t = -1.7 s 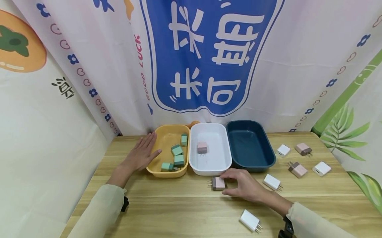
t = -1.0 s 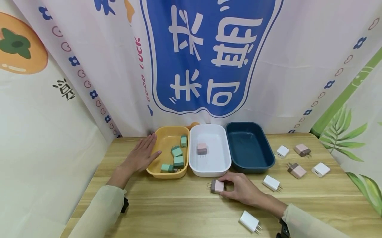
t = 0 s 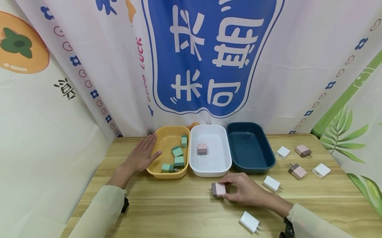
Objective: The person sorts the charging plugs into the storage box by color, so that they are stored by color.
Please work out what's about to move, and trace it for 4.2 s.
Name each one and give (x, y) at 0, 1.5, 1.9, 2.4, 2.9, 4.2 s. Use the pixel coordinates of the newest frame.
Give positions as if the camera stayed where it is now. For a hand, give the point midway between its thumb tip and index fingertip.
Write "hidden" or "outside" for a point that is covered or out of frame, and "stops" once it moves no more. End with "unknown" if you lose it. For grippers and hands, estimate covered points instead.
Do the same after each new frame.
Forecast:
pink and grey charging plug: (218, 190) (217, 163) (216, 155) (217, 149) (215, 147) (218, 151)
right hand: (214, 189) (213, 162) (213, 155) (212, 149) (211, 146) (210, 144)

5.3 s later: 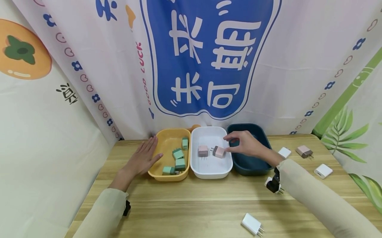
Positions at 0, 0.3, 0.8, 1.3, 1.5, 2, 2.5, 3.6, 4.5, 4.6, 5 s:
right hand: (219, 145) (226, 146) (238, 149) (250, 151) (256, 152) (270, 156) (280, 164) (291, 173) (292, 174) (292, 173) (292, 169)

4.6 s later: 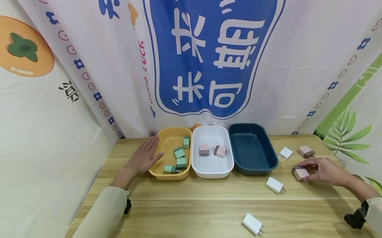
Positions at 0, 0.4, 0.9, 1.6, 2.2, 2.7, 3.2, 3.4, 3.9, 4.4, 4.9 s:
pink and grey charging plug: (300, 173) (301, 170) (297, 162) (288, 153) (280, 151) (270, 150) (260, 150) (257, 150) (249, 150) (240, 150) (231, 150)
right hand: (293, 174) (294, 170) (291, 162) (284, 153) (273, 151) (263, 150) (255, 149) (252, 149) (243, 150) (233, 150) (224, 151)

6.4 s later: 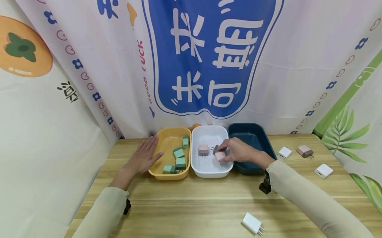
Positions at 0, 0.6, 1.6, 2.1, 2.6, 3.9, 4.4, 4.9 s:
right hand: (213, 156) (214, 155) (228, 148) (241, 147) (255, 147) (286, 148) (290, 150) (291, 150)

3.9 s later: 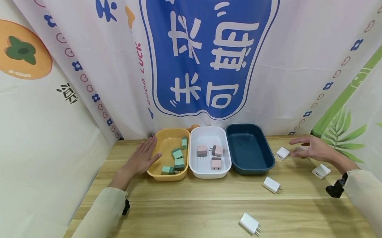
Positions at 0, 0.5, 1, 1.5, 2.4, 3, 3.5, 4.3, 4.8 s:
pink and grey charging plug: (301, 151) (301, 151) (301, 151) (301, 151) (301, 154) (300, 153) (296, 147) (281, 143) (271, 142)
right hand: (284, 148) (288, 150) (289, 151) (290, 152) (292, 154) (291, 151) (287, 147) (273, 143) (263, 143)

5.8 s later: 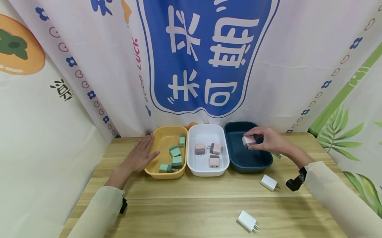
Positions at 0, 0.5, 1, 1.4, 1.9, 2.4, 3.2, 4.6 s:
pink and grey charging plug: (249, 141) (238, 143) (228, 146) (219, 148) (212, 150) (207, 154) (203, 159) (204, 161)
right hand: (241, 142) (230, 144) (219, 147) (210, 149) (203, 150) (198, 154) (194, 156) (211, 166)

